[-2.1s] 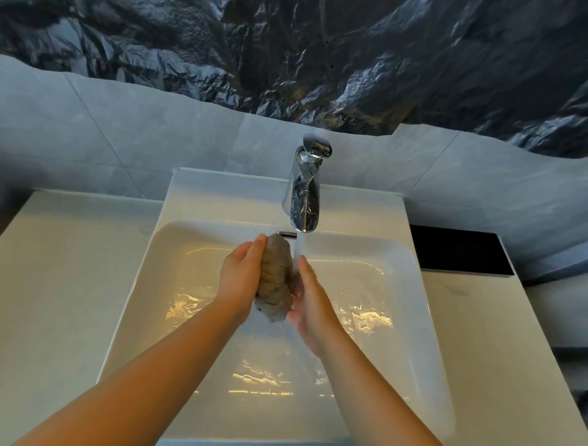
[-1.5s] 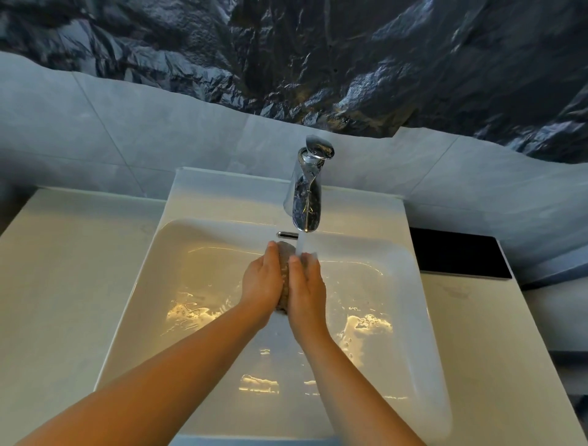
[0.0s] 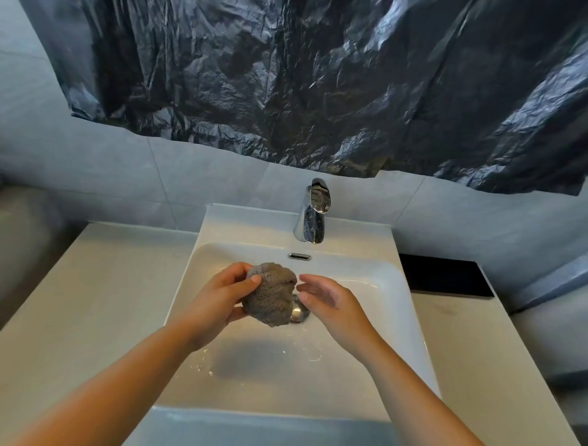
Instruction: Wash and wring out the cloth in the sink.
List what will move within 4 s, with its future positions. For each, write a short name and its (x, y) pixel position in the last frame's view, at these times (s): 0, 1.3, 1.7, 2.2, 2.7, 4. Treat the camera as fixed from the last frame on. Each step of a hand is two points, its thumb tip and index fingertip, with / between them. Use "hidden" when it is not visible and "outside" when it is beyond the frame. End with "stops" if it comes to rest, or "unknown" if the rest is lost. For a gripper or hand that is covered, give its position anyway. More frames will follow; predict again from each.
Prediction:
gray cloth: (270, 294) (293, 325) (282, 317) (302, 301) (309, 250) (294, 358)
left hand: (259, 277)/(267, 280) (272, 301)/(275, 298) (276, 276)/(277, 271) (254, 243)/(258, 247) (251, 203)/(250, 208) (245, 317)/(239, 330)
right hand: (299, 292)/(296, 274) (306, 323)/(300, 316) (339, 320)/(347, 319) (360, 295)/(374, 310) (402, 243)/(402, 247) (338, 327)/(348, 340)

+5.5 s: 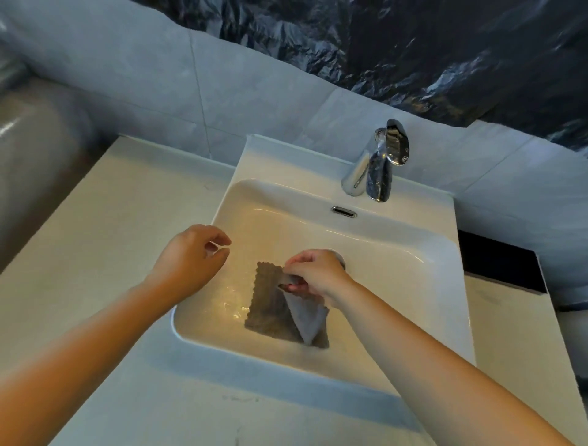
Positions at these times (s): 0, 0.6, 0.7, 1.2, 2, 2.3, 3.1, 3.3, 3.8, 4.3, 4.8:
gray cloth: (288, 308) (285, 304) (285, 304) (284, 302) (270, 299) (263, 295) (348, 269) (384, 266) (414, 306) (401, 287) (432, 300)
left hand: (227, 245)/(231, 239) (265, 279)/(251, 277) (261, 271)/(241, 266) (266, 262)/(259, 257) (249, 282)/(245, 282) (243, 274)/(233, 265) (325, 299)/(310, 252) (386, 307)/(376, 264) (408, 342)/(380, 316) (394, 298)/(376, 288) (421, 309)/(416, 318)
right hand: (283, 268)/(283, 269) (319, 303)/(315, 301) (321, 293)/(314, 287) (314, 285)/(317, 278) (293, 275)/(299, 281) (307, 276)/(298, 275) (345, 255)/(340, 231) (389, 243)/(385, 232) (426, 259)/(429, 287) (408, 253)/(399, 268) (477, 288)/(446, 263)

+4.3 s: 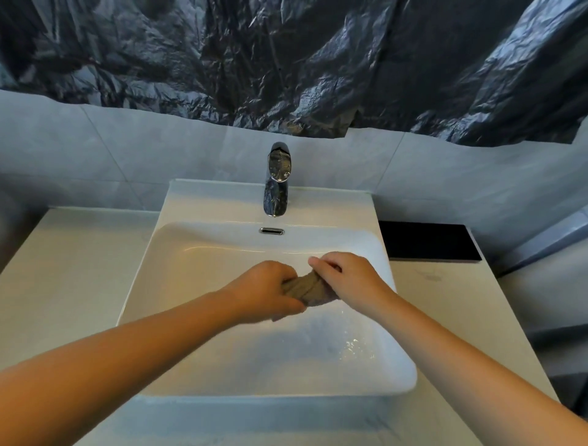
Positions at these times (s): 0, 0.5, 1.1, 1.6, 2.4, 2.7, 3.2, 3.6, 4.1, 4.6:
gray cloth: (307, 290) (314, 295) (311, 291) (308, 278) (306, 277) (303, 275) (305, 264) (307, 260) (308, 266) (312, 267)
left hand: (306, 301)/(292, 296) (310, 305)/(315, 315) (299, 300)/(294, 294) (312, 281)/(316, 297) (307, 308)/(294, 298) (295, 286)/(292, 278) (296, 263)/(293, 253) (298, 261)/(306, 245) (298, 269)/(306, 252) (316, 285)/(304, 290)
right hand: (312, 256)/(311, 271) (348, 274)/(334, 258) (320, 275)/(319, 295) (335, 257)/(336, 228) (318, 246)/(322, 275) (315, 256)/(314, 279) (315, 253)/(311, 279) (314, 263)/(313, 276) (311, 267)/(311, 281) (337, 262)/(327, 243)

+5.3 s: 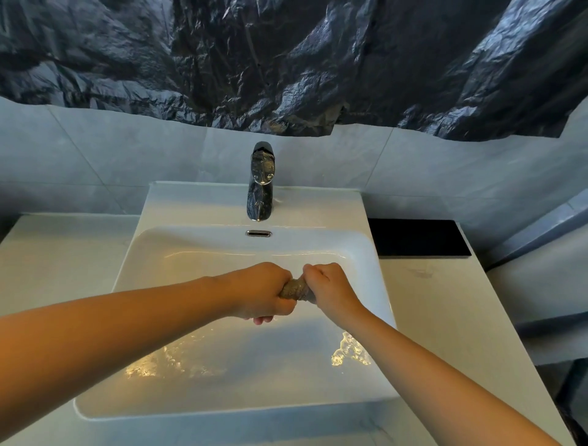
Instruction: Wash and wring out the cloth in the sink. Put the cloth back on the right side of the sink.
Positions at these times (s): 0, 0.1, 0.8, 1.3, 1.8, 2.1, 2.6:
gray cloth: (295, 290) (297, 291) (304, 315) (278, 339) (330, 383) (401, 371) (553, 340)
left hand: (295, 301)/(288, 304) (299, 302)/(291, 304) (278, 288)/(273, 321) (241, 280)/(260, 333) (300, 389)/(290, 374) (352, 312)/(362, 333) (546, 308)/(525, 314)
right hand: (305, 268)/(304, 291) (306, 272)/(309, 291) (328, 331)/(328, 287) (303, 358)/(318, 318) (385, 368)/(362, 345) (449, 372)/(442, 343) (570, 315)/(549, 314)

